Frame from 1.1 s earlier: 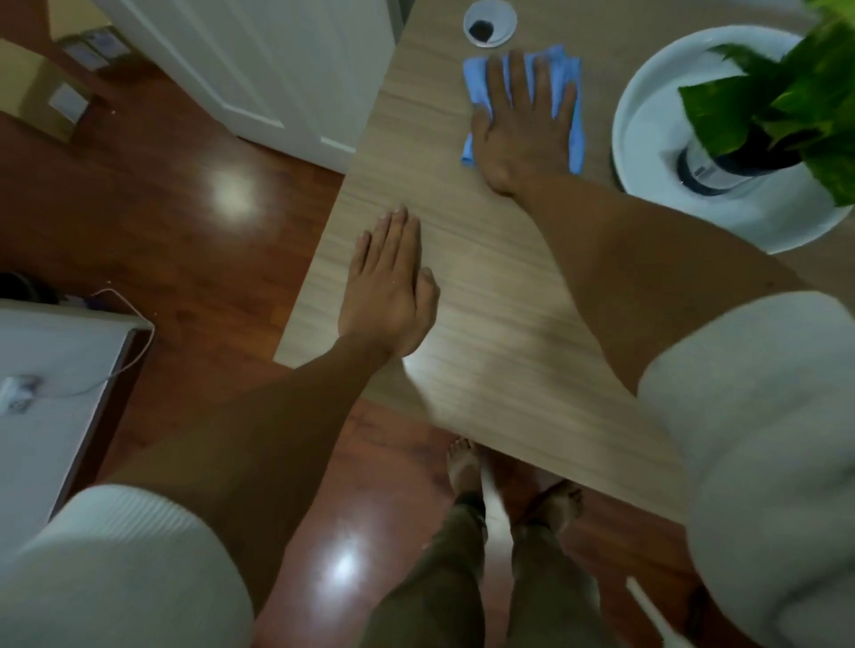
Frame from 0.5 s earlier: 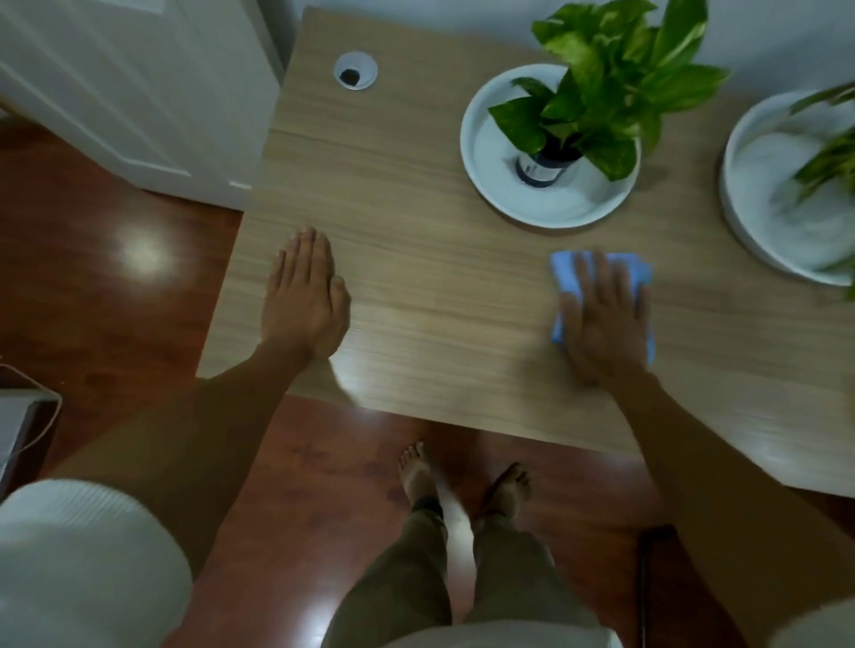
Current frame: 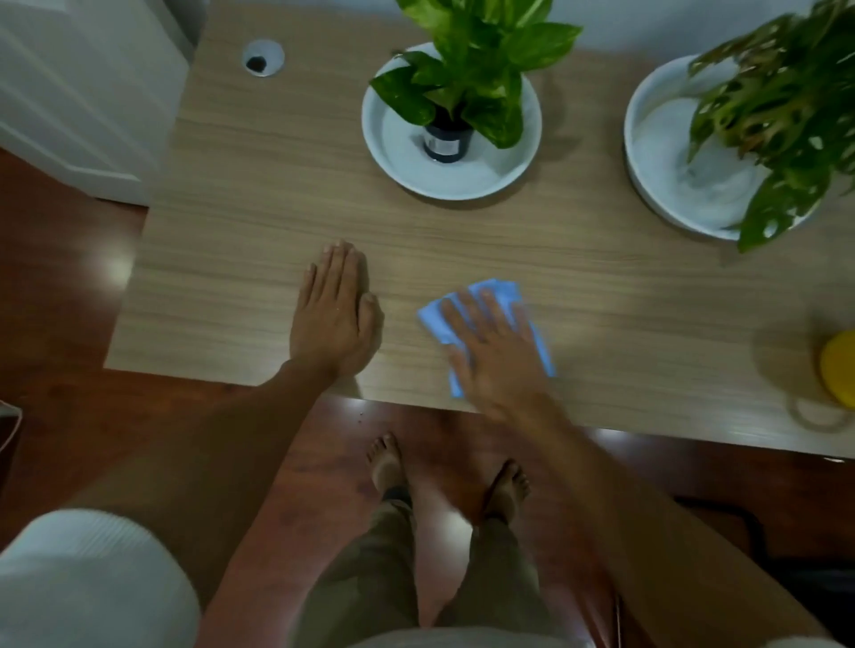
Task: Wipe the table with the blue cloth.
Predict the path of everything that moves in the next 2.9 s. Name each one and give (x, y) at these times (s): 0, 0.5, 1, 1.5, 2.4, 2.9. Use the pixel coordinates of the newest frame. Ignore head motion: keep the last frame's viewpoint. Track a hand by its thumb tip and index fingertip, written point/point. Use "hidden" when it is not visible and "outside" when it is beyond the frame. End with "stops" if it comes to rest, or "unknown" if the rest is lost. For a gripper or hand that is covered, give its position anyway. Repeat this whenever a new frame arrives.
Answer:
blue cloth: (488, 337) (557, 333) (623, 349) (688, 320) (789, 391) (743, 363)
left hand: (362, 296)/(348, 253) (474, 297)/(448, 257) (551, 305)/(532, 265) (559, 315)/(540, 271) (756, 335)/(744, 347) (685, 330)/(679, 342)
right hand: (457, 346)/(453, 302) (531, 347)/(519, 306) (593, 358)/(589, 313) (660, 315)/(668, 277) (828, 327)/(767, 354) (784, 356)/(782, 357)

